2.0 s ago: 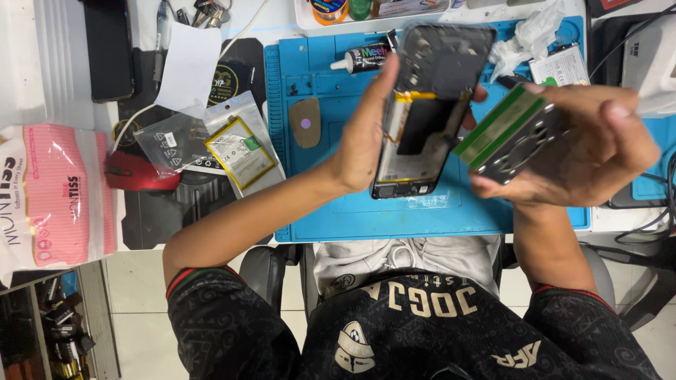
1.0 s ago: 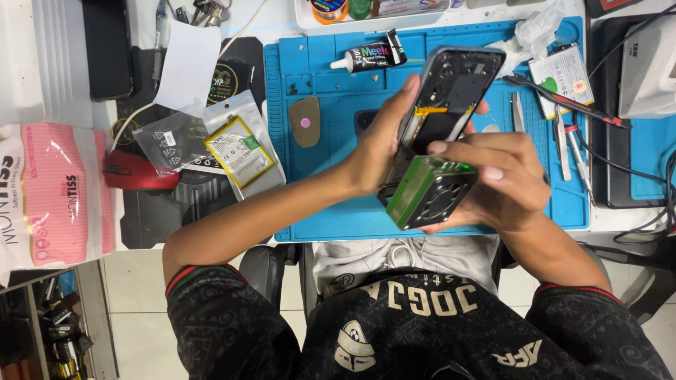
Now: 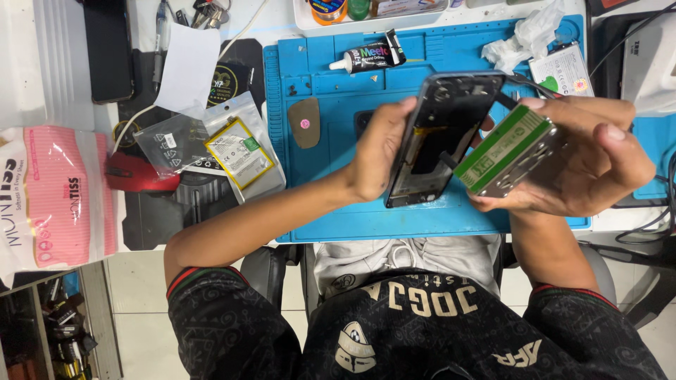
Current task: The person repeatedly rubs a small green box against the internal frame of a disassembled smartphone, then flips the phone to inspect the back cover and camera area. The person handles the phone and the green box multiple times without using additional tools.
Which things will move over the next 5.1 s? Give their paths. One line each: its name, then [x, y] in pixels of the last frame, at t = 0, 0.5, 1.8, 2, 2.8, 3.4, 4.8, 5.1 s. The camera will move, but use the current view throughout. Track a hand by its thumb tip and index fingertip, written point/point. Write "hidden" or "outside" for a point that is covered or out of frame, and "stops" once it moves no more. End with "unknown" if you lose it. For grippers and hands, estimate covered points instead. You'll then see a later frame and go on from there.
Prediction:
opened smartphone with exposed battery: [440, 139] [423, 138] [422, 95] [410, 85] [448, 121] [431, 99] [447, 124] [431, 105]
small green box with fan: [507, 152] [501, 157] [488, 163] [468, 176] [552, 93] [443, 183] [573, 89] [524, 115]
left hand: [407, 94]/[473, 112] [384, 60]/[475, 99] [373, 49]/[455, 63] [352, 36]/[443, 53] [413, 106]/[466, 116] [388, 78]/[456, 87] [415, 94]/[479, 116] [393, 58]/[463, 77]
right hand: [456, 192]/[599, 137] [451, 194]/[585, 142] [446, 195]/[587, 129] [438, 207]/[555, 145] [482, 137]/[645, 84] [422, 222]/[502, 153] [503, 130]/[664, 75] [479, 151]/[627, 82]

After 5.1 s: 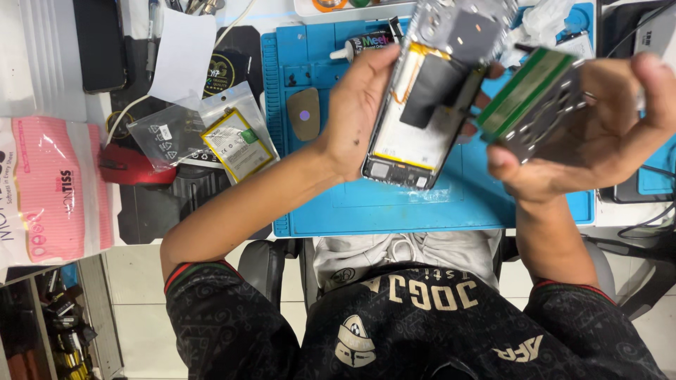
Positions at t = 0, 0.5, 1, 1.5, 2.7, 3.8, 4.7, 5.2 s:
opened smartphone with exposed battery: [435, 93] [408, 69] [446, 118] [448, 118] [449, 115] [411, 128] [402, 160] [405, 167]
small green box with fan: [532, 103] [439, 185] [528, 105] [563, 82] [475, 142] [475, 129] [462, 118] [477, 125]
left hand: [396, 43]/[469, 63] [358, 31]/[437, 29] [427, 85]/[473, 126] [420, 81]/[479, 113] [418, 93]/[457, 109] [382, 96]/[425, 107] [372, 133]/[388, 118] [420, 208]/[368, 129]
right hand: [484, 142]/[645, 68] [423, 223]/[505, 147] [475, 144]/[632, 77] [501, 122]/[667, 66] [436, 180]/[559, 117] [435, 173]/[555, 98] [443, 156]/[519, 64] [458, 161]/[541, 66]

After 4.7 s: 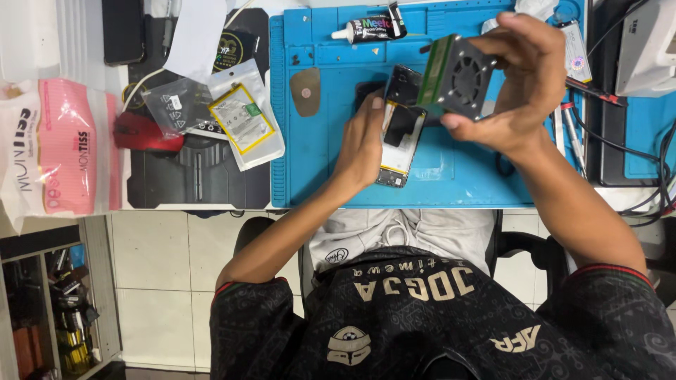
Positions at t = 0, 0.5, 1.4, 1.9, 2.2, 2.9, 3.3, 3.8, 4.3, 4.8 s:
opened smartphone with exposed battery: [401, 127] [403, 129] [404, 114] [404, 114] [404, 114] [407, 113] [405, 115] [400, 104] [419, 70] [422, 59]
small green box with fan: [457, 76] [471, 80] [435, 84] [432, 74] [438, 71] [446, 53] [439, 58] [460, 28] [481, 18] [482, 27]
left hand: [373, 101]/[390, 93] [417, 176]/[370, 99] [277, 70]/[239, 38] unknown
right hand: [440, 117]/[510, 19] [453, 119]/[530, 17] [426, 115]/[463, 13] [425, 107]/[462, 3] [430, 105]/[470, 2] [430, 86]/outside [429, 87]/outside [470, 36]/outside [500, 28]/outside [492, 46]/outside

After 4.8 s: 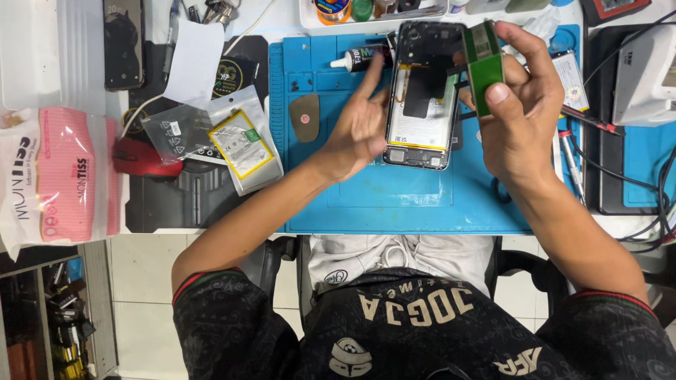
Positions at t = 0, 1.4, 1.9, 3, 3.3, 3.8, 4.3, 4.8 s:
opened smartphone with exposed battery: [425, 97] [409, 107] [417, 121] [424, 123] [419, 136] [395, 107] [409, 123] [393, 109]
small green box with fan: [483, 69] [427, 157] [486, 89] [417, 174] [493, 95] [439, 151] [462, 105] [435, 124]
left hand: [382, 142]/[383, 55] [379, 117]/[399, 78] [391, 127]/[418, 85] [390, 123]/[423, 133] [389, 127]/[437, 142] [355, 107]/[399, 99] [367, 116]/[414, 119] [356, 112]/[398, 105]
right hand: [492, 89]/[500, 36] [416, 189]/[466, 108] [456, 130]/[537, 45] [411, 201]/[450, 141] [458, 133]/[562, 56] [428, 183]/[480, 107] [435, 147]/[509, 68] [412, 160]/[471, 102]

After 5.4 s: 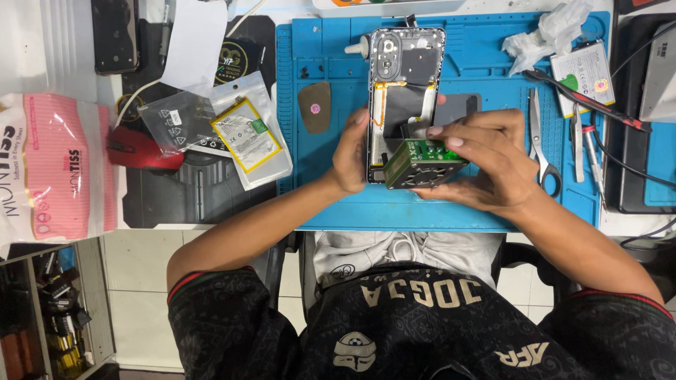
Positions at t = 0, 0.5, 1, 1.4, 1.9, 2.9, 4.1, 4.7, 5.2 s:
opened smartphone with exposed battery: [405, 106] [410, 112] [411, 113] [411, 113] [425, 127] [418, 118] [421, 137] [376, 88] [421, 127]
small green box with fan: [426, 165] [430, 170] [431, 172] [432, 174] [482, 134] [435, 180] [492, 121] [423, 166] [450, 154]
left hand: [368, 111]/[422, 99] [376, 130]/[426, 104] [376, 130]/[426, 104] [375, 129]/[426, 105] [389, 143]/[427, 125] [379, 121]/[425, 112] [388, 131]/[433, 135] [330, 80]/[395, 67] [391, 131]/[432, 128]
right hand: [415, 190]/[449, 140] [415, 192]/[456, 151] [417, 199]/[467, 154] [419, 201]/[471, 156] [442, 172]/[542, 126] [422, 211]/[481, 161] [450, 165]/[561, 101] [414, 201]/[462, 133] [427, 193]/[499, 125]

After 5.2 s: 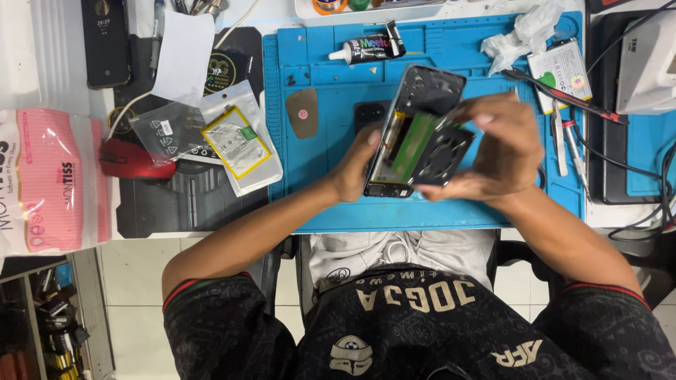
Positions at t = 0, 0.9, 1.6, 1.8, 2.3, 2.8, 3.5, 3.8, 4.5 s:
opened smartphone with exposed battery: [407, 127] [400, 118] [413, 146] [399, 115] [405, 125] [379, 100] [384, 101] [406, 120] [362, 90]
small green box with fan: [433, 151] [447, 131] [473, 116] [442, 143] [449, 139] [397, 187] [406, 179] [417, 168] [444, 141]
left hand: [377, 132]/[418, 127] [358, 115]/[410, 113] [388, 142]/[430, 147] [353, 109]/[411, 109] [368, 120]/[411, 118] [336, 92]/[401, 87] [337, 96]/[401, 95] [370, 123]/[418, 123] [303, 83]/[379, 71]
right hand: [414, 191]/[477, 120] [419, 172]/[494, 101] [441, 160]/[539, 88] [418, 181]/[489, 113] [423, 180]/[498, 111] [395, 215]/[430, 160] [401, 212]/[440, 151] [409, 205]/[454, 143] [419, 178]/[497, 111]

